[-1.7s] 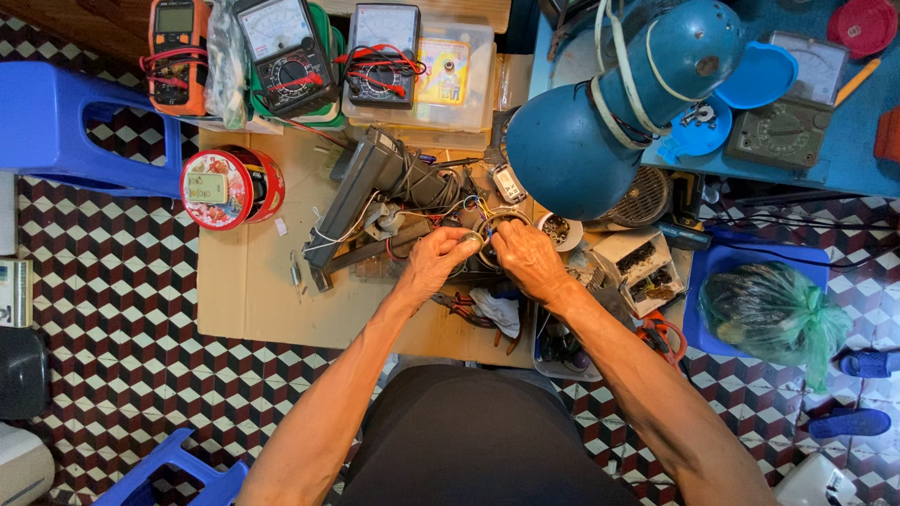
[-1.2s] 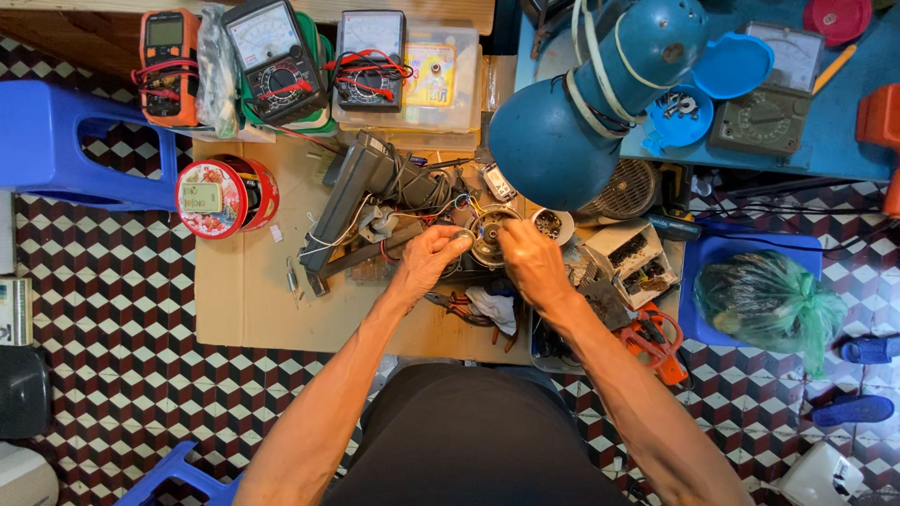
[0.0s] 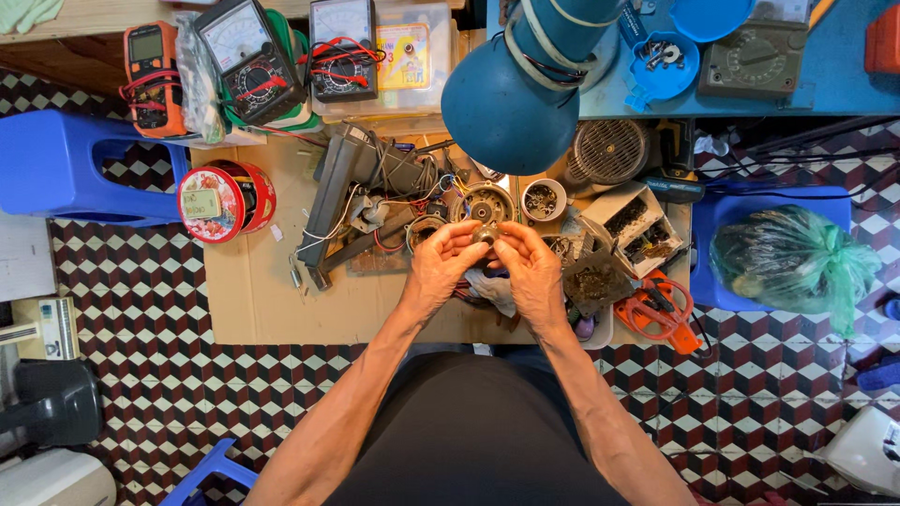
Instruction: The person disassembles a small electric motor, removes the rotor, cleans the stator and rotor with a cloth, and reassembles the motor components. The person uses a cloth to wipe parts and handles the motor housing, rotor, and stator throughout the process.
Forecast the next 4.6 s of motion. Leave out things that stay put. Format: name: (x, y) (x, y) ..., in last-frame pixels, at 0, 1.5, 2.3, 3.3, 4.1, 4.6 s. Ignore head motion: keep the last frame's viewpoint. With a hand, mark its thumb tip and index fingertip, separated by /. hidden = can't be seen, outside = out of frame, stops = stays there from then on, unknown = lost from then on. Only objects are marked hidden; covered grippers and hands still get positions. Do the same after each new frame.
small round metal bearing: (487, 239) (491, 236) (499, 206) (498, 213) (487, 220) (484, 215)
left hand: (482, 247)/(480, 224) (470, 243)/(482, 224) (476, 207)/(492, 193) (485, 215)/(486, 200) (474, 222)/(476, 212) (477, 217)/(477, 206)
right hand: (498, 243)/(498, 224) (487, 251)/(497, 223) (496, 221)/(506, 198) (498, 226)/(504, 204) (498, 220)/(495, 216) (486, 223)/(487, 205)

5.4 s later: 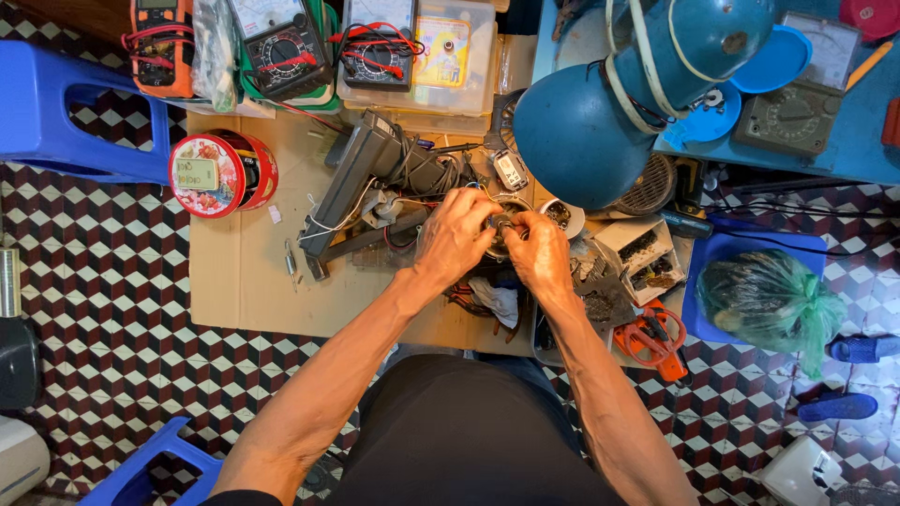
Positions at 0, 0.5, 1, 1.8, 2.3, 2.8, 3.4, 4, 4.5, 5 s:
small round metal bearing: (502, 222) hidden hidden (542, 271) (527, 242) (527, 241) (526, 247) (508, 261) (503, 251) (498, 251)
left hand: (491, 229)/(495, 209) (491, 230)/(495, 213) (490, 230)/(496, 214) (495, 246)/(496, 224) (498, 245)/(497, 223) (498, 245)/(496, 221) (484, 252)/(478, 228) (497, 275)/(499, 254) (497, 261)/(491, 251) (495, 256)/(488, 248)
right hand: (506, 229)/(513, 222) (501, 223)/(505, 213) (501, 223)/(507, 222) (558, 265)/(544, 250) (511, 251)/(526, 231) (518, 250)/(535, 226) (516, 257)/(533, 233) (502, 275)/(521, 251) (496, 270)/(514, 245) (494, 266)/(512, 242)

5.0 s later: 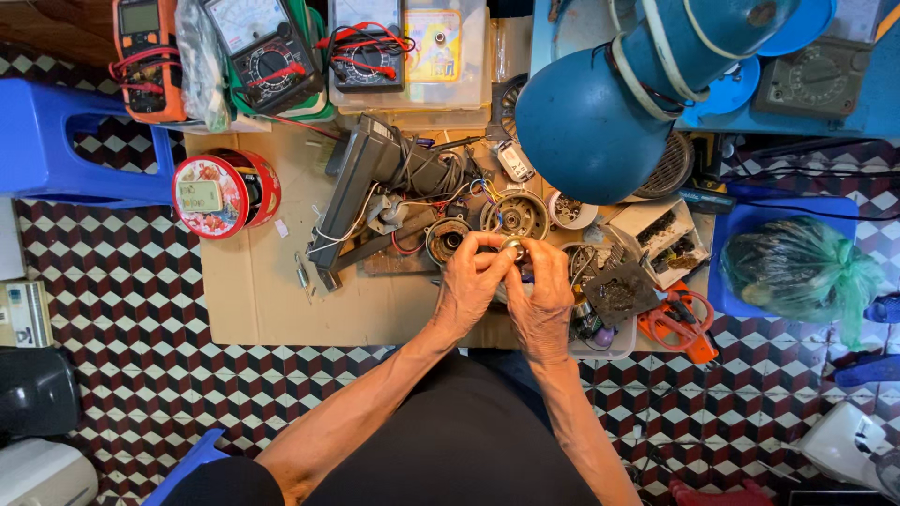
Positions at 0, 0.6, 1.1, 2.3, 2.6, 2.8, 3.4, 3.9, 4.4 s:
small round metal bearing: (512, 249) (520, 224) (512, 219) (506, 211) (508, 214) (508, 215) hidden hidden hidden
left hand: (509, 254)/(501, 246) (474, 230)/(462, 209) (503, 233)/(470, 193) (496, 227)/(478, 188) (493, 231)/(475, 188) (491, 236)/(476, 189) (499, 230)/(474, 189) (505, 221)/(464, 194) (502, 220)/(471, 192)
right hand: (509, 264)/(526, 239) (518, 236)/(531, 215) (509, 230)/(523, 211) (508, 229)/(518, 204) (506, 230)/(515, 213) (508, 229)/(516, 217) (513, 240)/(514, 231) (516, 234)/(517, 225) (516, 231)/(516, 223)

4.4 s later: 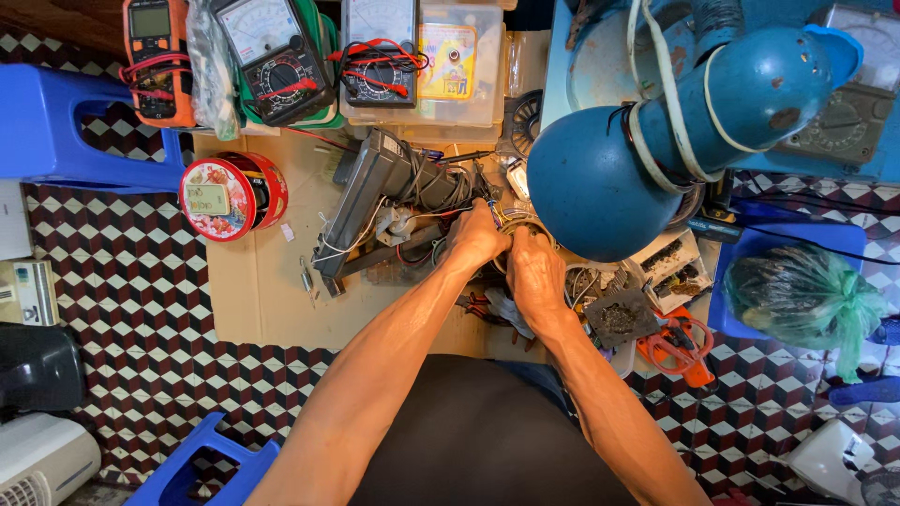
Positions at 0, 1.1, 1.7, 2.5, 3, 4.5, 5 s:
left hand: (507, 241)/(478, 210) (521, 244)/(486, 214) (520, 248)/(492, 223) (517, 248)/(489, 218) (518, 247)/(494, 221) (518, 244)/(480, 232) (519, 242)/(479, 230)
right hand: (521, 255)/(521, 248) (527, 245)/(548, 223) (525, 241)/(535, 232) (528, 240)/(532, 236) (527, 238)/(531, 229) stops

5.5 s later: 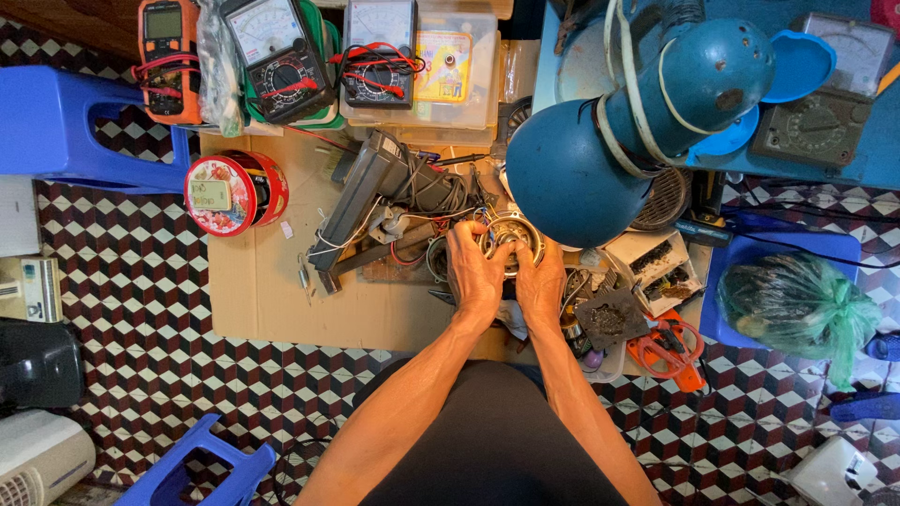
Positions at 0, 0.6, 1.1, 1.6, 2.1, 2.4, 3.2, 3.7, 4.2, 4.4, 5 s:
left hand: (513, 243)/(480, 229) (515, 246)/(479, 229) (514, 243)/(482, 227) (514, 245)/(483, 223) (515, 243)/(484, 223) (515, 243)/(479, 225) (510, 247)/(478, 223) (506, 247)/(482, 225) (500, 255)/(494, 221) (492, 263)/(486, 229) (448, 265)/(449, 257)
right hand: (521, 243)/(529, 230) (530, 252)/(549, 233) (521, 234)/(530, 233) (545, 237)/(549, 232) (548, 243)/(552, 252) (537, 243)/(547, 257) (516, 250)/(522, 227) (518, 242)/(529, 234) (520, 240)/(530, 233) (518, 233)/(532, 227) (517, 236)/(530, 234)

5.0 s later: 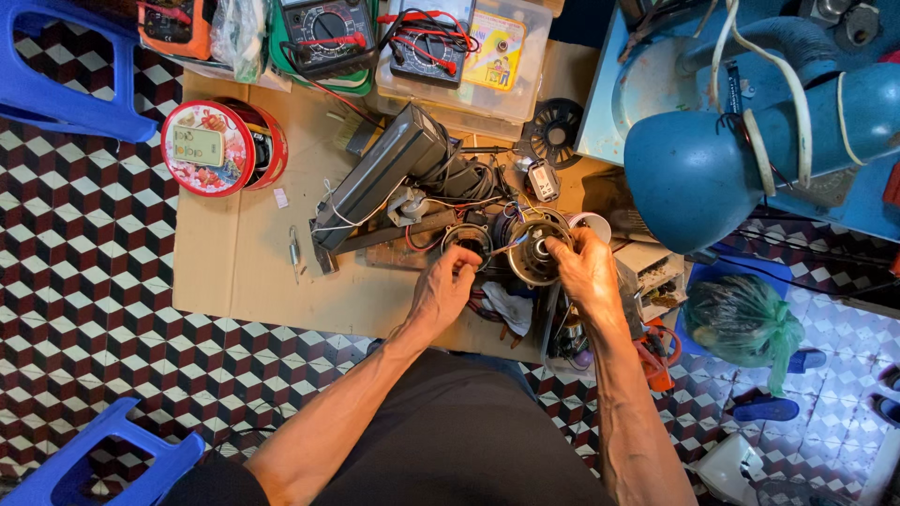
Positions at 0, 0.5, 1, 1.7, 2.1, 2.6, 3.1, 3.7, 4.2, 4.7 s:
round metal motor housing with wires: (540, 250) (534, 261) (529, 255) (522, 262) (516, 269) (525, 267) (522, 261) (520, 212) (529, 180) (568, 182)
round dark motor stator: (465, 246) (465, 246) (465, 246) (465, 246) (465, 246) (467, 258) (468, 258) (504, 271) (544, 233) (549, 234)
dark gray appliance base with wrapped cord: (381, 170) (381, 170) (384, 163) (365, 186) (363, 195) (353, 200) stops
left hand: (472, 259)/(472, 252) (549, 171)/(542, 170) (395, 216)/(354, 143) (356, 237)/(345, 189) (368, 242)/(333, 181) (462, 294)/(472, 233) (460, 285)/(474, 233) (532, 297)/(501, 248) (576, 246)/(522, 202) (568, 260)/(528, 201)
right hand: (550, 239)/(556, 238) (543, 250)/(559, 240) (539, 245)/(556, 239) (534, 250)/(552, 239) (526, 260)/(544, 254) (534, 259)/(551, 255) (533, 245)/(547, 246) (525, 193)/(533, 176) (534, 158)/(539, 157) (580, 163)/(587, 145)

